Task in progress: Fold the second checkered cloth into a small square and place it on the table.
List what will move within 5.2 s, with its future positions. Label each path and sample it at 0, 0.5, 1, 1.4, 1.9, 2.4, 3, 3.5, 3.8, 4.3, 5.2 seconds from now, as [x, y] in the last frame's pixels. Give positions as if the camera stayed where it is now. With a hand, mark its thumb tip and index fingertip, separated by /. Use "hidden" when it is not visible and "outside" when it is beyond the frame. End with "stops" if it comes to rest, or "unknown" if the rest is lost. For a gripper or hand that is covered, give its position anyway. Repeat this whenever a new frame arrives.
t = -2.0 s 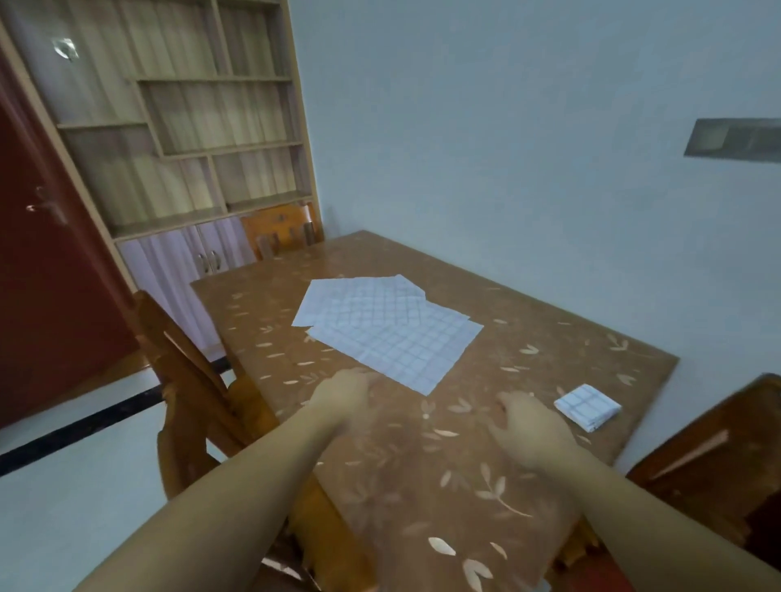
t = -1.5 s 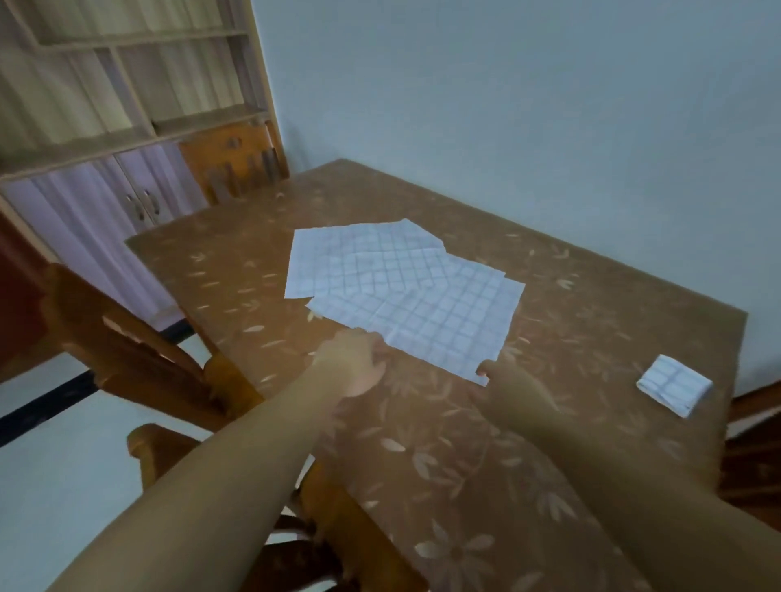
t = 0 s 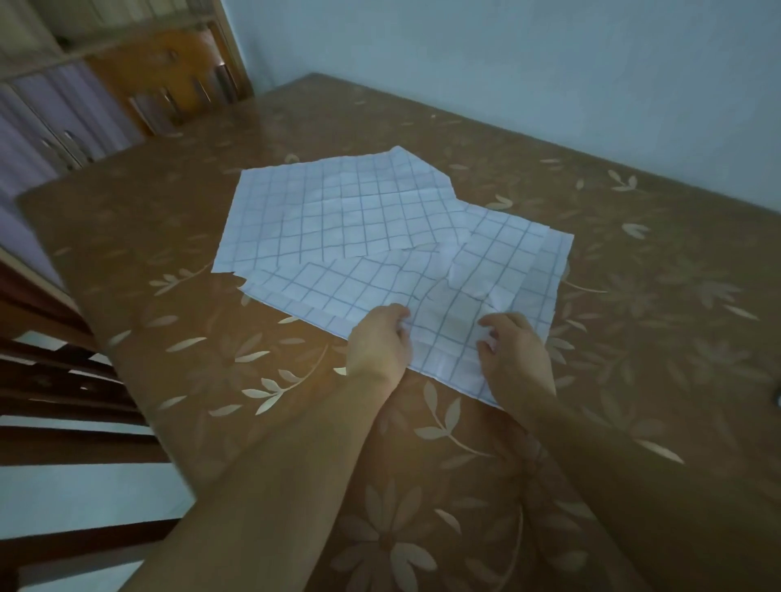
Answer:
white checkered cloth: [433, 299] [430, 293] [485, 482] outside outside hidden hidden hidden hidden hidden hidden
left hand: [397, 320]/[406, 307] [439, 357]/[439, 292] [367, 476]/[386, 463] [337, 558]/[388, 546] unknown
right hand: [484, 338]/[477, 323] [499, 352]/[496, 312] outside outside/[476, 572] outside/[399, 549] unknown

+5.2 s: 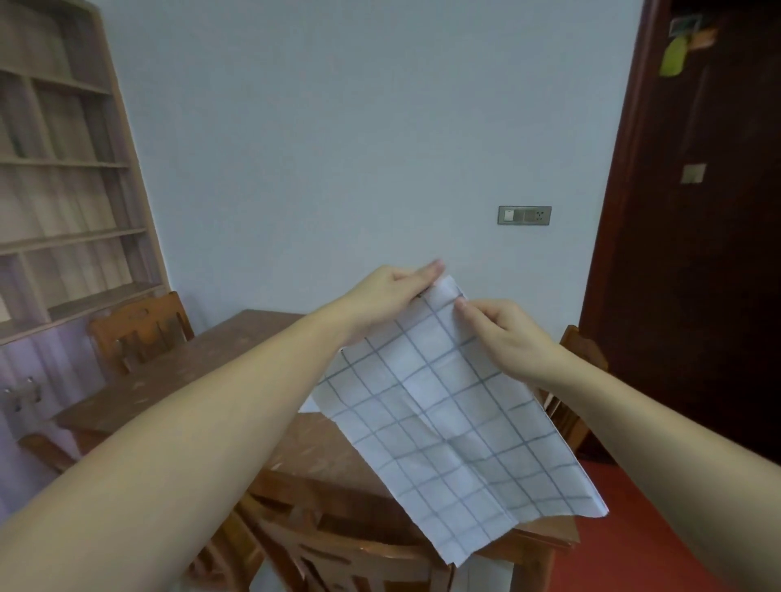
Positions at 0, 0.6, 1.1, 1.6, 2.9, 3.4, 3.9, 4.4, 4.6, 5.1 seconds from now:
white checkered cloth: [451, 421] [476, 430] [448, 415] [468, 394] [431, 412] [447, 398] [454, 389] [459, 381] [454, 376] [449, 382]
left hand: [444, 268]/[445, 302] [430, 312]/[423, 317] [406, 304]/[400, 302] [411, 299]/[414, 300] [391, 334]/[390, 338] [394, 332]/[373, 318] [382, 335]/[383, 319] [382, 322]/[386, 306] [376, 319]/[381, 306] [377, 324]/[384, 318]
right hand: [456, 298]/[478, 331] [489, 282]/[483, 289] [507, 273]/[502, 280] [541, 272]/[530, 274] [524, 368]/[528, 350] [532, 345]/[548, 326] [535, 332]/[531, 311] [545, 315]/[543, 287] [545, 308]/[546, 275] [548, 323]/[536, 316]

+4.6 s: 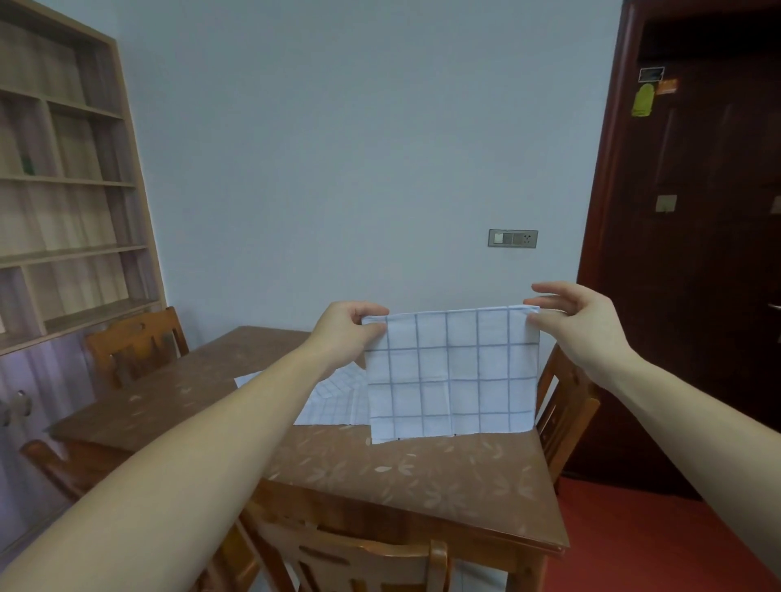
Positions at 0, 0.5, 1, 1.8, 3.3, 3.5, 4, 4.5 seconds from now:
white checkered cloth: [451, 373] [447, 378] [464, 378] [461, 410] [464, 353] [471, 361] [476, 348] [479, 370]
left hand: [381, 322]/[386, 311] [382, 327]/[389, 322] [384, 339]/[384, 347] [459, 312]/[463, 321] [423, 321]/[429, 326] [427, 357]/[433, 350] [413, 346]/[429, 339] [415, 344]/[424, 339]
right hand: [531, 313]/[531, 284] [533, 325]/[523, 319] [529, 301]/[526, 306] [472, 322]/[474, 334] [493, 358]/[487, 352] [497, 356]/[489, 355] [520, 341]/[494, 341] [534, 348]/[518, 350]

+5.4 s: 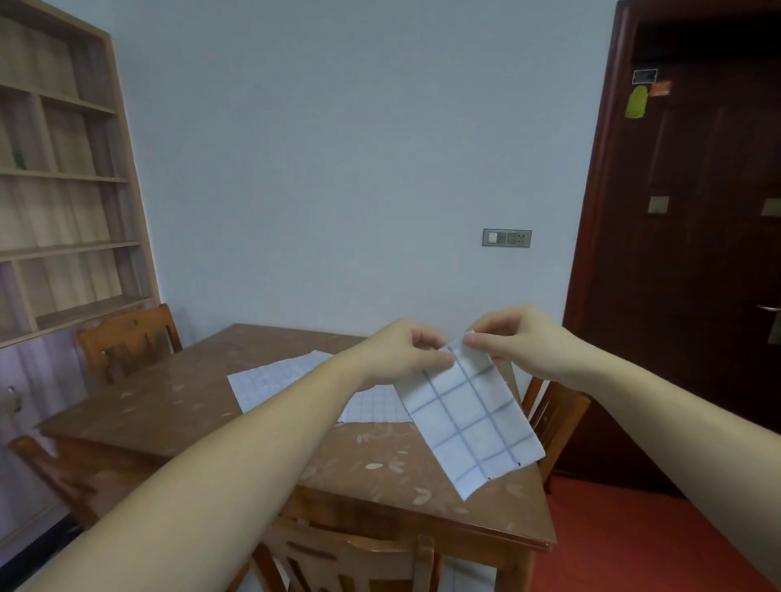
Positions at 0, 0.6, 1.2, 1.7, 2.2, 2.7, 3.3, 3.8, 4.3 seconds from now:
white checkered cloth: [470, 417] [434, 375] [456, 392] [452, 403] [433, 359] [455, 379] [485, 348] [481, 329] [467, 349]
left hand: [453, 357]/[457, 363] [406, 326]/[410, 321] [435, 333]/[438, 335] [474, 320]/[473, 325] [456, 287]/[456, 292] [473, 297]/[471, 297] [452, 334]/[456, 342] [451, 331]/[459, 332] [429, 333]/[449, 316]
right hand: [464, 337]/[463, 348] [478, 318]/[469, 323] [486, 324]/[479, 330] [473, 341]/[484, 358] [472, 413]/[486, 431] [466, 366]/[469, 374] [501, 341]/[503, 351] [507, 341]/[493, 346] [507, 340]/[498, 340]

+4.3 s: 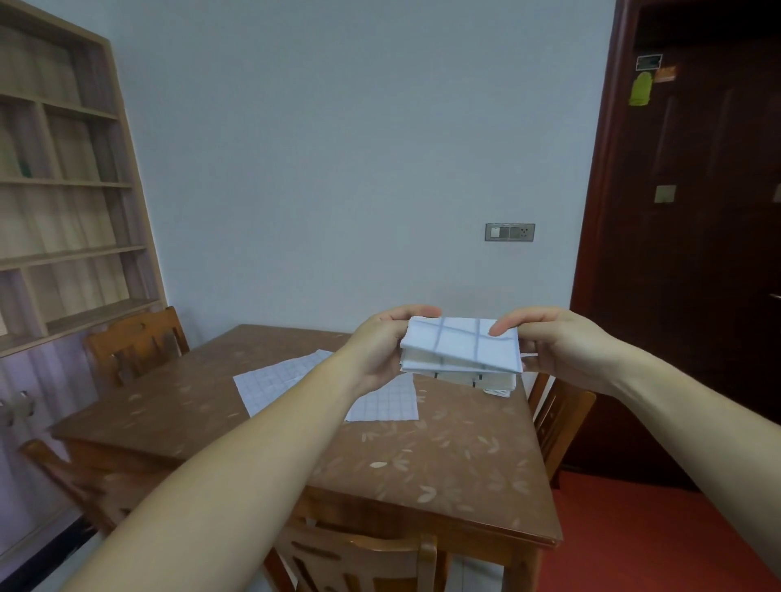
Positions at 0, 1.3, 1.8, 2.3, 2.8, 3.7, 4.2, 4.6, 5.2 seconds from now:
white checkered cloth: [463, 348] [478, 331] [494, 319] [485, 337] [462, 336] [492, 329] [548, 382] [525, 429] [461, 430]
left hand: [424, 332]/[443, 315] [484, 317]/[485, 329] [484, 312]/[480, 339] [482, 329]/[476, 352] [443, 296]/[438, 329] [486, 364]/[479, 366] [534, 393]/[533, 405] [492, 391]/[500, 400] [432, 448]/[434, 451]
right hand: [503, 338]/[492, 338] [492, 280]/[489, 306] [523, 266]/[517, 294] [502, 293]/[507, 326] [482, 293]/[476, 333] [490, 360]/[493, 369] [550, 344]/[565, 371] [527, 455]/[517, 460] [475, 448]/[471, 450]

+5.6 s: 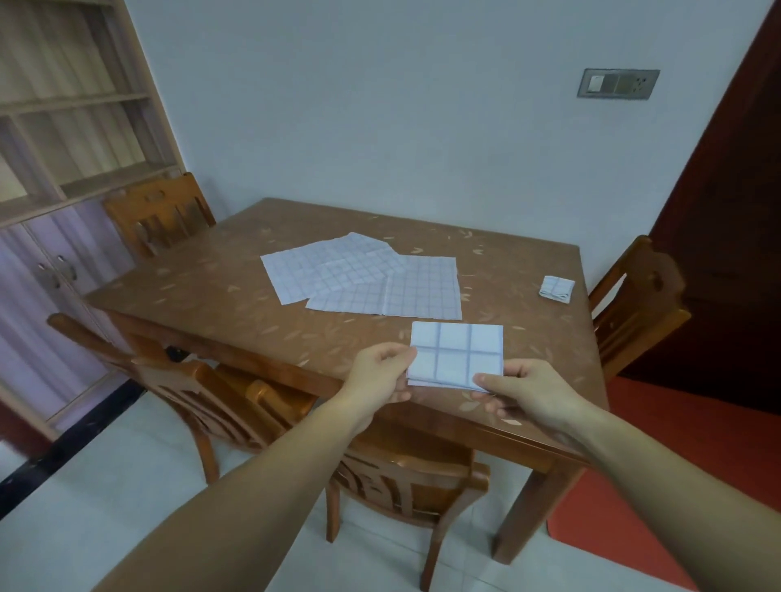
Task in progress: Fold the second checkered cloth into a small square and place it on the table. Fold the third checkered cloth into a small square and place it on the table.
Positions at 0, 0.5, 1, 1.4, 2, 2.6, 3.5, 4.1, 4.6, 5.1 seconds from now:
white checkered cloth: [455, 355] [429, 341] [416, 352] [403, 366] [396, 371] stops
white checkered cloth: [330, 265] [330, 265] [330, 265] [330, 265] [330, 265] [328, 265] [322, 267] [264, 264] [247, 251] [212, 261]
left hand: [412, 346]/[418, 349] [403, 341]/[407, 338] [391, 351]/[386, 346] [366, 342]/[368, 342] [291, 273]/[292, 273] [290, 271]/[291, 262] [280, 269]/[279, 271] [249, 213]/[257, 217] [175, 187]/[185, 171] [94, 138]/[119, 140]
right hand: [476, 377]/[471, 380] [451, 359]/[446, 365] [435, 370]/[431, 371] [420, 355]/[417, 363] [329, 285]/[327, 289] [294, 288]/[308, 278] [291, 281]/[292, 282] [259, 230]/[255, 218] [207, 199]/[214, 198] [134, 133]/[148, 149]

